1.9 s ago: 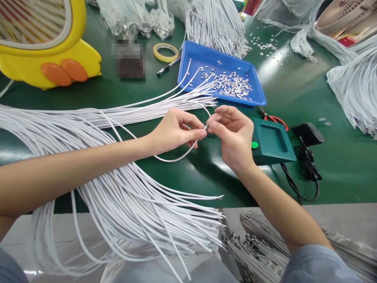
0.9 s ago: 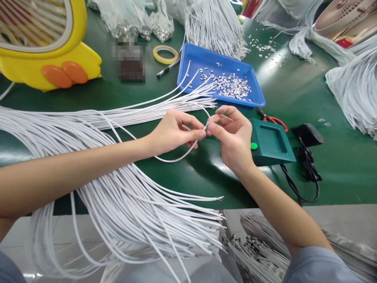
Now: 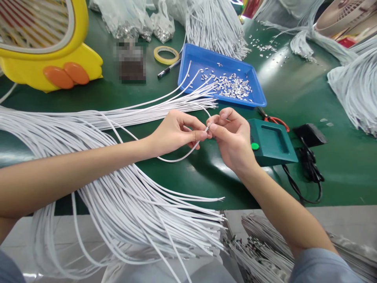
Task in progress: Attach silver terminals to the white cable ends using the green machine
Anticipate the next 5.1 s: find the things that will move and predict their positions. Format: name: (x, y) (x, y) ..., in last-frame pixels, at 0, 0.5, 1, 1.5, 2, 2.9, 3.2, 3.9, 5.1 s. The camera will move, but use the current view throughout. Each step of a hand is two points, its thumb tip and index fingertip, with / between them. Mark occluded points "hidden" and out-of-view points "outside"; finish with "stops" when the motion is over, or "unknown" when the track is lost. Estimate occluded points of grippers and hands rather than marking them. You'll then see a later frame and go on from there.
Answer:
white cable: (168, 161) (169, 160) (167, 161) (167, 159) (163, 163) (161, 164) (165, 161) stops
left hand: (218, 141)/(207, 137) (217, 138)/(207, 135) (218, 137)/(205, 134) (218, 130)/(207, 131) (215, 141)/(201, 136) (212, 141)/(197, 135) (213, 141)/(202, 136) (214, 136)/(205, 134) (215, 132)/(204, 130)
right hand: (207, 126)/(221, 122) (207, 125)/(220, 118) (205, 125)/(220, 122) (217, 120)/(226, 109) (207, 130)/(214, 112) (205, 126)/(213, 108) (205, 125)/(214, 108) (206, 124)/(217, 110) (217, 117)/(218, 105)

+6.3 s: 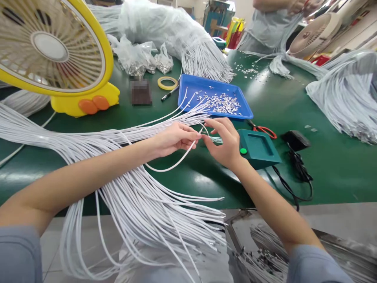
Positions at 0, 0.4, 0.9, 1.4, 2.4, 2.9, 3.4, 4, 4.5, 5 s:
white cable: (160, 171) (163, 172) (162, 171) (167, 170) (165, 171) (167, 172) (150, 166) hidden hidden hidden
white cable: (168, 119) (168, 119) (168, 119) (168, 119) (168, 119) (168, 119) (168, 119) (172, 114) (175, 110) (167, 189)
left hand: (206, 137)/(199, 139) (206, 142)/(201, 145) (201, 137)/(204, 128) (198, 146)/(201, 137) (199, 148)/(201, 139) (206, 145)/(208, 135) (236, 241)/(216, 232) (175, 118)/(174, 121) (179, 114)/(178, 118) (234, 172)/(219, 187)
right hand: (204, 134)/(201, 123) (207, 134)/(204, 139) (217, 131)/(213, 126) (221, 143)/(220, 139) (215, 137)/(214, 133) (239, 122)/(228, 121) (191, 150)/(183, 153) (183, 192)/(172, 199) (185, 193)/(174, 197) (191, 158)/(188, 162)

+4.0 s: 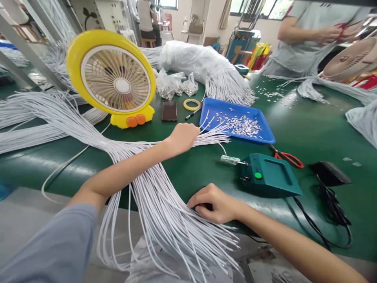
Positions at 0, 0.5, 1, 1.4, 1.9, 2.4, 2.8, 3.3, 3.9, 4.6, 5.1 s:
white cable: (194, 134) (198, 131) (189, 199) (188, 180) (187, 185) stops
left hand: (197, 138)/(195, 141) (201, 135)/(199, 138) (247, 195)/(233, 207) (223, 161)/(218, 160) (226, 166)/(218, 172) (228, 168)/(220, 175) (225, 165)/(220, 169) (223, 169)/(218, 170) (222, 168)/(222, 169) (221, 164)/(218, 168) (221, 165)/(218, 167)
right hand: (198, 206)/(188, 211) (200, 208)/(189, 209) (208, 176)/(205, 179) (221, 156)/(217, 151) (220, 161)/(216, 160) (226, 159)/(226, 163) (228, 155)/(230, 147) (222, 159)/(223, 150) (223, 161)/(225, 154) (219, 160)/(226, 157) (225, 158)/(228, 152)

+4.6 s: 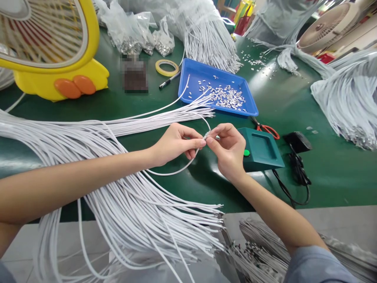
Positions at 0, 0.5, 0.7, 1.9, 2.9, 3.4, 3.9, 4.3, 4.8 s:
white cable: (163, 175) (161, 175) (161, 175) (163, 173) (165, 176) (166, 173) (166, 173) (164, 172) (154, 170)
left hand: (208, 144)/(204, 149) (208, 145)/(204, 148) (208, 146)/(204, 149) (208, 144)/(204, 145) (216, 152)/(206, 153) (213, 143)/(208, 150) (212, 141)/(208, 148) (213, 146)/(207, 146) (207, 141)/(203, 148)
right hand: (205, 139)/(214, 134) (212, 135)/(216, 127) (210, 135)/(217, 128) (204, 140)/(210, 128) (206, 141)/(217, 135) (212, 139)/(225, 138) (212, 138)/(223, 141) (208, 140)/(221, 141) (210, 142)/(224, 140)

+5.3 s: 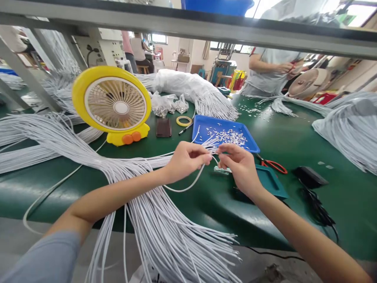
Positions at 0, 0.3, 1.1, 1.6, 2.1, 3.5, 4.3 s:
white cable: (177, 191) (177, 190) (176, 196) (182, 191) (182, 200) (178, 201) (177, 201)
left hand: (215, 159)/(212, 163) (214, 151)/(211, 157) (204, 159)/(206, 159) (215, 153)/(210, 158) (206, 155)/(206, 159) (210, 178)/(210, 171) (210, 174)/(210, 167)
right hand: (218, 156)/(218, 149) (214, 154)/(207, 148) (209, 159)/(213, 164) (214, 152)/(208, 150) (212, 154)/(215, 159) (224, 176)/(226, 180) (235, 162)/(228, 158)

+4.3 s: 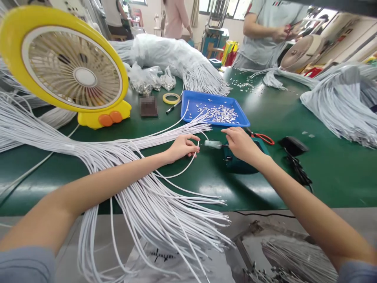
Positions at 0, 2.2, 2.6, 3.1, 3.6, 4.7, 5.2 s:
white cable: (164, 130) (234, 207) (169, 168) (173, 174) (176, 180) stops
left hand: (201, 148)/(201, 142) (235, 214)/(232, 218) (210, 140)/(206, 144) (212, 148)/(206, 153) (211, 150)/(204, 151) (207, 149)/(204, 150) (208, 153)/(206, 153)
right hand: (227, 134)/(220, 131) (191, 159)/(189, 163) (207, 143)/(205, 135) (207, 140)/(206, 146) (209, 140)/(210, 131) (209, 140)/(207, 137) (205, 141)/(204, 136)

